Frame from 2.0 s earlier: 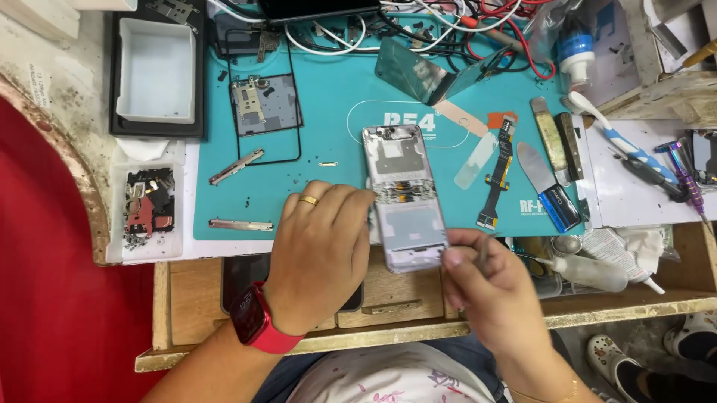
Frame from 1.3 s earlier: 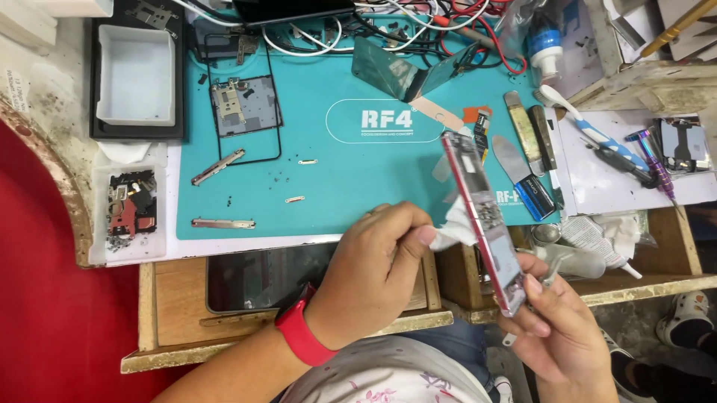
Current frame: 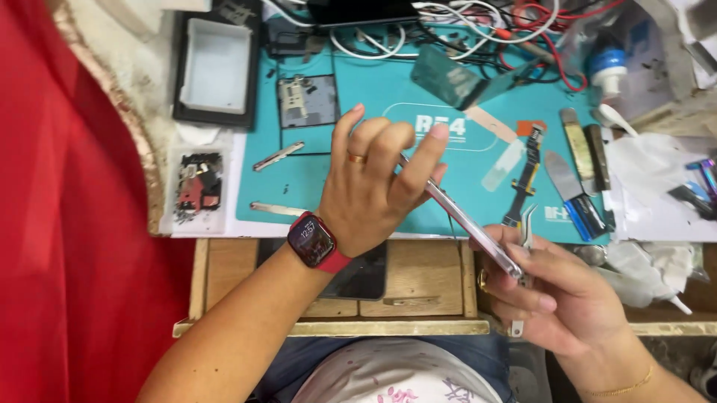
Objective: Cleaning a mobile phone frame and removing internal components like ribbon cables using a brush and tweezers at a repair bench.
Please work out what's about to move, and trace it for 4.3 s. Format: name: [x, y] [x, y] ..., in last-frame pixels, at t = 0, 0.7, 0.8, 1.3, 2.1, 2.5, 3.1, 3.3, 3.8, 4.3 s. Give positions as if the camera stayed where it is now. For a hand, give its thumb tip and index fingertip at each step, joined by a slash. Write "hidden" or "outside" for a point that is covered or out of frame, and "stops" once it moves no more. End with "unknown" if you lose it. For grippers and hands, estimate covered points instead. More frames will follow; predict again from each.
foldable phone frame: [454, 213] [403, 180] [412, 190] [404, 195] [386, 172] [390, 173] [391, 173] [392, 172] [388, 172] [409, 189]
curved metal tweezers: [522, 272] [516, 161] [502, 161] [454, 195] [452, 202] [462, 198] [466, 200] [466, 196] [471, 193] [474, 167]
metal hinge cover: hidden [382, 176] [402, 183] [408, 179] [393, 146] [399, 147] [397, 147] [399, 145] [397, 148] [428, 173]
left hand: [443, 162]/[439, 136] [394, 227]/[379, 149] [409, 233]/[390, 148] [429, 243]/[411, 137] [418, 201]/[401, 129] [420, 201]/[403, 128] [422, 201]/[380, 114] [421, 199]/[379, 115] [412, 196]/[394, 127] [393, 211]/[440, 213]
right hand: [515, 251]/[481, 238] [480, 165]/[484, 183] [471, 174]/[470, 183] [427, 205]/[422, 222] [459, 202]/[441, 176] [470, 191]/[449, 173] [468, 195]/[439, 180] [466, 191]/[443, 179] [473, 188]/[450, 175] [482, 162]/[467, 164]

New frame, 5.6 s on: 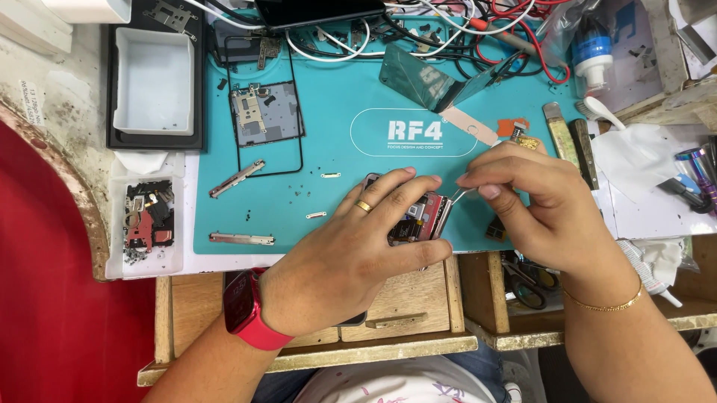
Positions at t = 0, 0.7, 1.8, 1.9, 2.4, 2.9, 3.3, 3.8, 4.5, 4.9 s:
foldable phone frame: [412, 215] [404, 224] [368, 170] [371, 173] [387, 200] [394, 215] [371, 204] [352, 199] stops
curved metal tweezers: [476, 186] [527, 129] [570, 130] [595, 127] [569, 137] [558, 141] [554, 159] stops
metal hinge cover: [443, 217] [493, 152] [456, 138] stops
blue and white toothbrush: [605, 113] [605, 113] [605, 113] [605, 113] [605, 113] [605, 113] [605, 113] [605, 113] [605, 113] [618, 132]
thin white sheet: [633, 160] [633, 160] [633, 160] [633, 160] [633, 160] [633, 160] [633, 160] [633, 160] [633, 160] [656, 148]
left hand: [383, 241]/[443, 249] [404, 269]/[425, 175] [387, 221]/[356, 116] [390, 223]/[359, 118] [403, 251]/[392, 137] [406, 261]/[418, 162] [365, 236]/[380, 140] [338, 196]/[370, 132] [337, 189]/[371, 128] [350, 197]/[376, 133]
right hand: [482, 185]/[461, 186] [537, 126]/[527, 128] [568, 133]/[561, 120] [596, 138]/[584, 108] [575, 149]/[556, 123] [562, 150]/[552, 125] outside [596, 317]/[590, 308] [646, 230]/[642, 220] [610, 135]/[623, 128]

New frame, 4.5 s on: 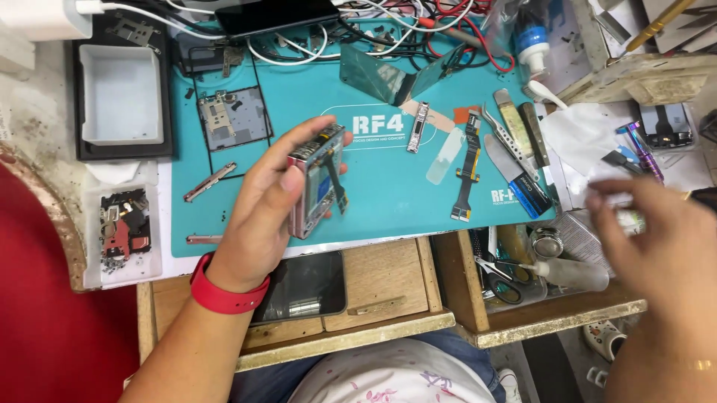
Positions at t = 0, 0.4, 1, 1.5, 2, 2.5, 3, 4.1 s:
foldable phone frame: [316, 181] [319, 185] [326, 187] [325, 187] [341, 199] [346, 217] [357, 226] [354, 238]
blue and white toothbrush: [549, 96] [563, 111] [644, 81] [629, 88] [604, 120] [483, 169] [442, 241] [518, 196]
thin white sheet: [585, 137] [598, 120] [624, 85] [526, 111] stops
left hand: [296, 173]/[330, 120] [310, 180]/[335, 124] [306, 177]/[346, 131] [309, 182]/[348, 132] [384, 262]/[368, 150] [372, 222]/[374, 181] [373, 222]/[385, 190] [377, 232]/[383, 189]
right hand: [596, 198]/[593, 190] [559, 116]/[569, 108] [714, 55]/[683, 48] [700, 67]/[683, 49] [625, 88]/[603, 84] [470, 165]/[427, 151] [398, 259]/[376, 252] [491, 199]/[478, 180]

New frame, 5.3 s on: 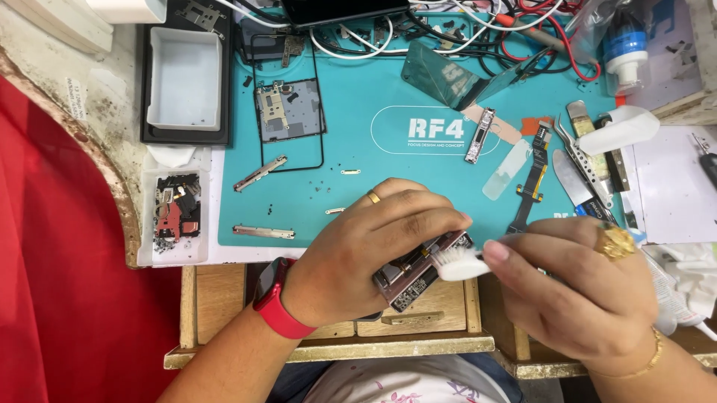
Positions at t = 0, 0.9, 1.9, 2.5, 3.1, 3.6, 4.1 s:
foldable phone frame: [423, 269] [412, 271] [417, 261] [413, 230] [401, 208] stops
blue and white toothbrush: [538, 252] [584, 211] [573, 240] [557, 250] [532, 274] [517, 268] [518, 268]
left hand: [438, 249]/[466, 221] [434, 246]/[452, 216] [439, 257]/[456, 214] [405, 222]/[433, 179] [393, 221]/[413, 160] [394, 217]/[408, 160] [384, 210]/[409, 163]
right hand: [517, 261]/[496, 248] [550, 217]/[551, 197] [556, 239]/[531, 240] [493, 243]/[457, 209] [471, 288]/[436, 247] [462, 266]/[424, 236] [459, 271]/[425, 237]

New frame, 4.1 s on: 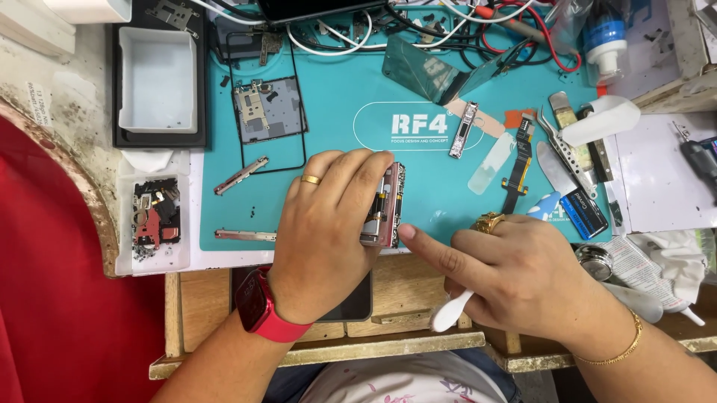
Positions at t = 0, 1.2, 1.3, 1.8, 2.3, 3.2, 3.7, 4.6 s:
foldable phone frame: [383, 205] [395, 218] [395, 224] [393, 226] [378, 203] [399, 208] [406, 203] [363, 180]
blue and white toothbrush: [499, 261] [496, 233] [539, 192] [520, 196] [594, 112] [614, 129] stops
left hand: [366, 207]/[388, 158] [420, 243]/[425, 182] [420, 234]/[427, 186] [422, 240]/[429, 188] [337, 170]/[376, 124] [410, 213]/[394, 143] [386, 206]/[393, 143] [382, 255]/[381, 124]
right hand: [444, 266]/[408, 233] [452, 242]/[432, 230] [513, 181]/[480, 171] [496, 192]/[468, 190] [589, 122]/[606, 80] [435, 258]/[435, 236] [469, 229]/[478, 210] [468, 216]/[450, 206]

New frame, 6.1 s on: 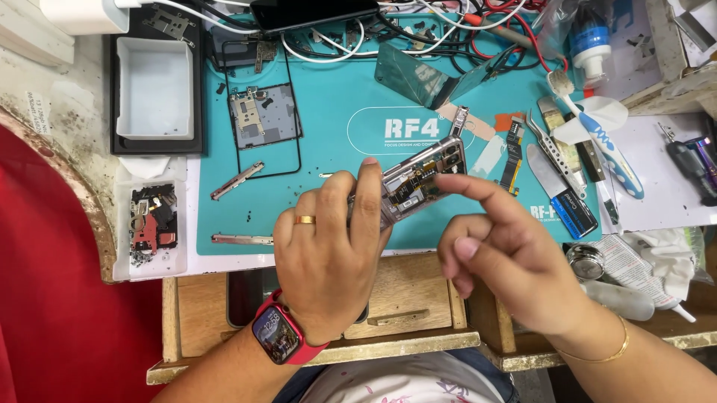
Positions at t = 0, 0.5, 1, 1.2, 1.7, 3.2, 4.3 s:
foldable phone frame: [392, 193] [393, 191] [394, 192] [397, 194] [409, 201] [418, 204] [415, 205]
left hand: [373, 187]/[372, 162] [386, 189]/[372, 161] [384, 192]/[378, 164] [378, 185]/[381, 168] [377, 187]/[396, 171] [391, 192]/[403, 174] [385, 192]/[402, 175]
right hand: [458, 242]/[441, 182] [454, 261]/[453, 173] [431, 271]/[445, 176] [431, 271]/[446, 177] [485, 188]/[468, 189] [488, 182]/[468, 189] [488, 190]/[459, 189]

